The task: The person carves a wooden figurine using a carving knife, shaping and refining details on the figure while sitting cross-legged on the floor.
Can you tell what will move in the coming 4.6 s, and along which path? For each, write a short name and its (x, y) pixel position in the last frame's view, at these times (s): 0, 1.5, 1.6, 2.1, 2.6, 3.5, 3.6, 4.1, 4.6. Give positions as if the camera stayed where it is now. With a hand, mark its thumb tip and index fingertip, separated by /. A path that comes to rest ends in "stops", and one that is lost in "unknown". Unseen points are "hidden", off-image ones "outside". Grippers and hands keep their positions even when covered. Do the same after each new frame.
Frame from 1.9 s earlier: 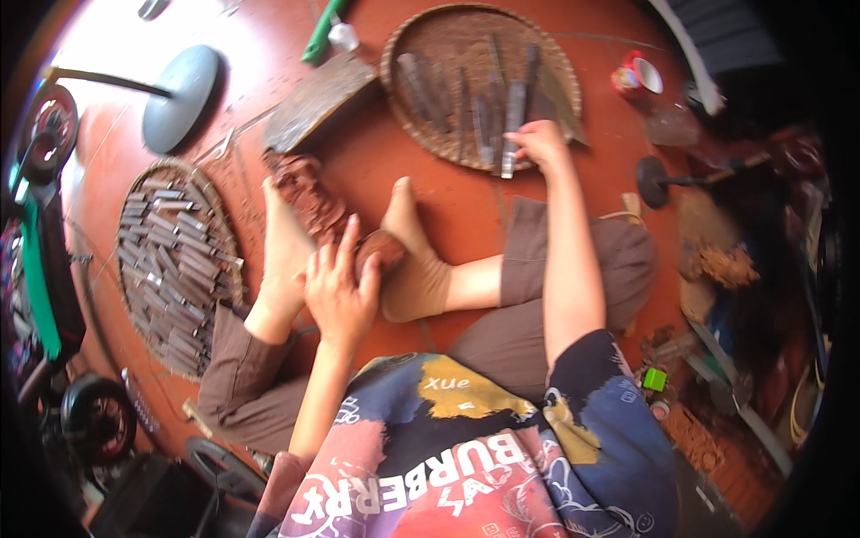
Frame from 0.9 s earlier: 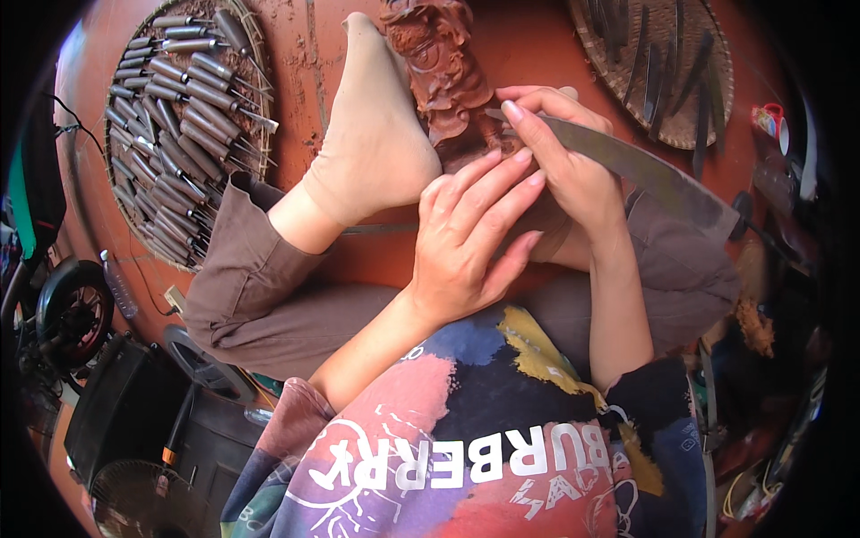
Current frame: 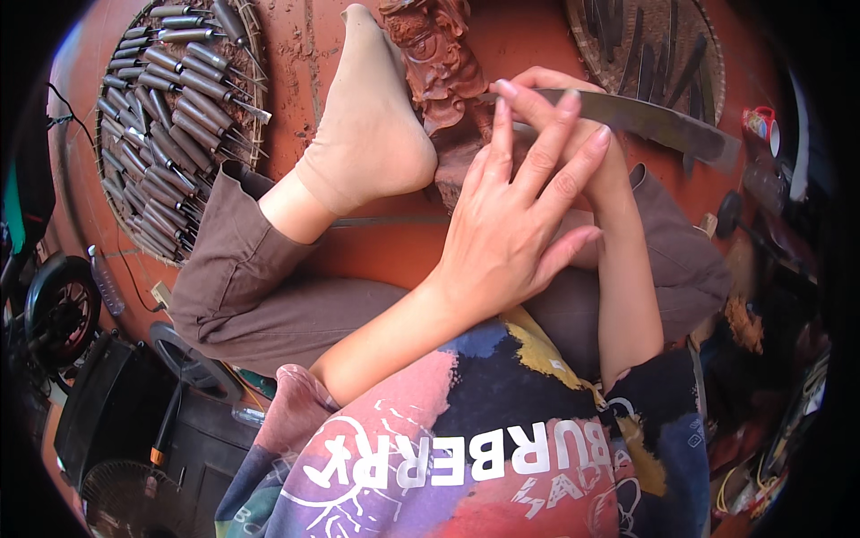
reddish carved wooden figurine: (446, 91) (446, 91) (446, 91) (446, 91) (446, 91) (467, 92) (471, 91) (475, 83) (470, 82)
long wide steel carving blade: (625, 117) (616, 85) (620, 100) (625, 86) (622, 96) (720, 186) (720, 186) (709, 118) (696, 123)
left hand: (584, 232)/(597, 137) (582, 204)/(575, 105) (583, 207)/(578, 105) (569, 210)/(576, 105) (544, 209)/(569, 120) (469, 200)/(505, 154) (466, 200)/(506, 156) (454, 204)/(506, 150) (459, 204)/(504, 144)
right hand: (508, 95)/(498, 97) (502, 91)/(496, 93) (498, 97)/(499, 100) (500, 81)/(506, 99) (493, 82)/(491, 93) (647, 119)/(639, 111) (648, 120)/(639, 114) (649, 122)/(657, 124) (637, 79)/(639, 81)

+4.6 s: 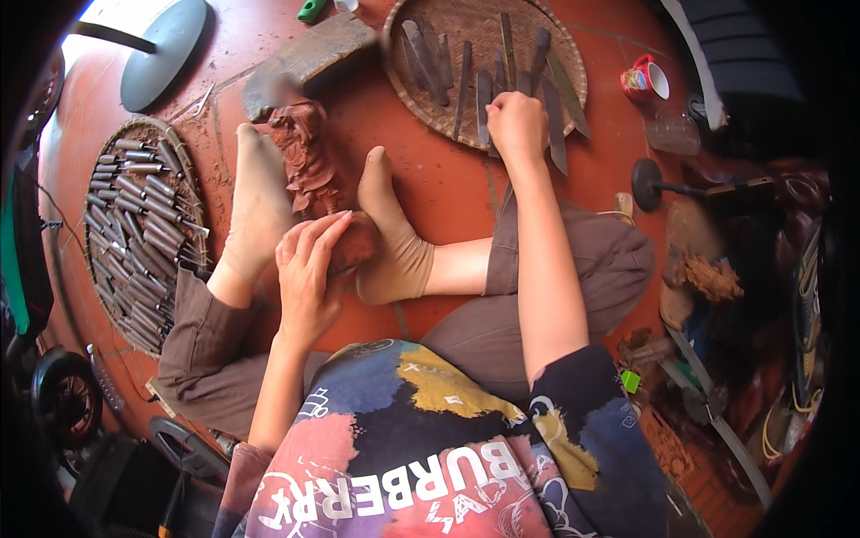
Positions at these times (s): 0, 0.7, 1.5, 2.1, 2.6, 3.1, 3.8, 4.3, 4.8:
short round-ended steel blade: (485, 108) (467, 119) (385, 169) (381, 163) (375, 169) (398, 143) (402, 141) (400, 131) (395, 141)
left hand: (343, 271)/(349, 215) (370, 272)/(353, 213) (447, 262)/(433, 185) (447, 237)/(419, 163) (425, 239)/(394, 169) (439, 218)/(409, 143) (439, 218)/(399, 142) (445, 214)/(404, 136) (442, 225)/(395, 146)
right hand: (490, 108)/(495, 109) (486, 109)/(457, 71) (366, 162)/(370, 156) (366, 171)/(367, 160) (353, 185)/(352, 168) (387, 146)/(367, 147) (367, 168)/(362, 149) (368, 162)/(353, 164) (359, 169)/(350, 165)

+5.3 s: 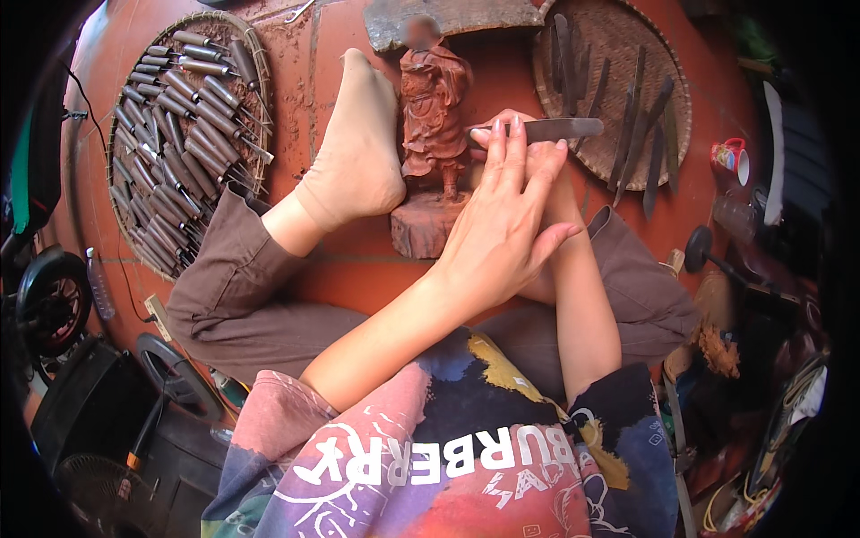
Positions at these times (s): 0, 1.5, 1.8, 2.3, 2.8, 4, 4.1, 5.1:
short round-ended steel blade: (537, 130) (530, 130) (518, 134) (578, 134) (596, 131) stops
long narrow pointed carving blade: (650, 118) (650, 118) (650, 118) (650, 118) (650, 118) (641, 101) (644, 103) (579, 218)
left hand: (569, 231)/(559, 144) (567, 220)/(556, 145) (547, 235)/(539, 156) (523, 232)/(528, 164) (484, 220)/(494, 190) (476, 221)/(479, 203) (477, 220)/(480, 202) (361, 120)/(336, 99)
right hand: (487, 142)/(471, 130) (503, 138)/(486, 133) (467, 146)/(460, 125) (526, 125)/(535, 123) (623, 143)/(626, 147) (623, 125)/(616, 128) (623, 125)/(616, 130) (477, 152)/(473, 143)

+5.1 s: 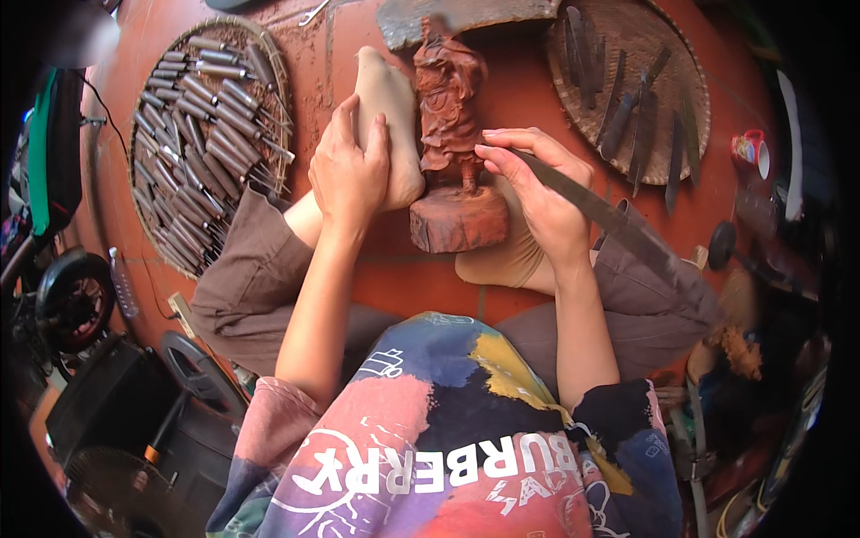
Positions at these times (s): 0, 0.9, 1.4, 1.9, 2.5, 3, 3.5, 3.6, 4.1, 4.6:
long narrow pointed carving blade: (598, 213) (595, 162) (583, 163) (575, 160) (571, 153) (591, 162) (588, 153) stops
left hand: (380, 119)/(353, 99) (383, 114)/(356, 95) (381, 115)/(354, 97) (520, 230)/(522, 170) (560, 245)/(549, 163) (560, 248)/(546, 162) (561, 248)/(554, 162) (559, 250)/(552, 164) stops
right hand: (494, 147)/(490, 138) (481, 130)/(485, 131) (489, 133)/(489, 131) (492, 134)/(482, 136) (497, 133)/(485, 128) stops

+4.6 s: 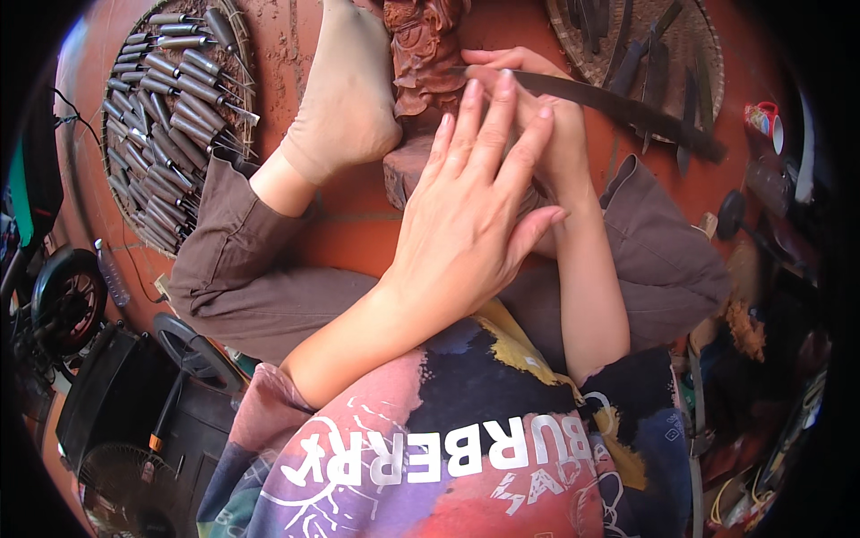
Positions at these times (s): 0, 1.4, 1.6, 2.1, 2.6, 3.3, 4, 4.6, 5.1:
long narrow pointed carving blade: (594, 98) (589, 41) (601, 34) (585, 21) (578, 15) (575, 14) (584, 14) (577, 2) (574, 8)
left hand: (555, 210)/(545, 109) (563, 159)/(538, 51) (565, 166)/(526, 50) (568, 153)/(522, 36) (571, 157)/(517, 37) (574, 148)/(532, 32) (576, 148)/(536, 34) (577, 146)/(540, 32) (571, 150)/(538, 36)
right hand: (490, 69)/(473, 65) (499, 45)/(485, 48) (490, 47)/(480, 51) (499, 31)/(487, 38) (481, 33)/(479, 49) (481, 24)/(478, 40) (483, 30)/(478, 45) (474, 27)/(482, 42) (482, 33)/(483, 45)

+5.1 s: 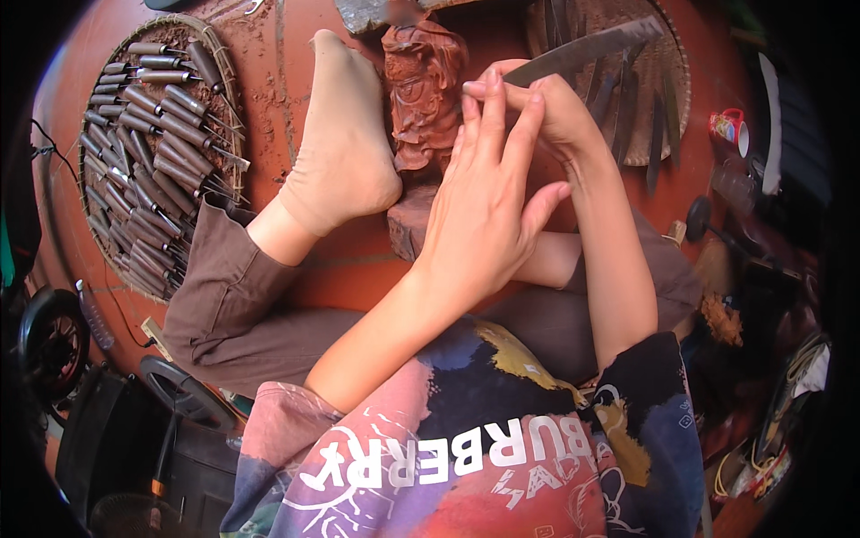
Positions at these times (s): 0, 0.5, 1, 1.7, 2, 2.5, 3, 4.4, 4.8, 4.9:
reddish carved wooden figurine: (423, 132) (423, 125) (420, 123) (432, 114) (423, 118) (423, 118) (422, 112) stops
long narrow pointed carving blade: (564, 59) (625, 147) (657, 232) (638, 194) (617, 134) (598, 101) (627, 118) (627, 100) stops
left hand: (558, 195)/(536, 95) (460, 218)/(489, 172) (442, 226)/(463, 195) (449, 255)/(476, 226) (520, 284)/(529, 203) (538, 255)/(504, 134) (487, 225)/(501, 182) (474, 215)/(493, 178) (469, 212)/(490, 176) (468, 211)/(490, 176)
right hand: (478, 84)/(477, 95) (557, 123)/(544, 132) (584, 220)/(584, 211) (544, 175)/(541, 163) (499, 123)/(508, 118) (454, 122)/(465, 121) (639, 134)/(647, 125) (640, 106)/(644, 112) (641, 126)/(654, 135) (635, 126)/(652, 136)

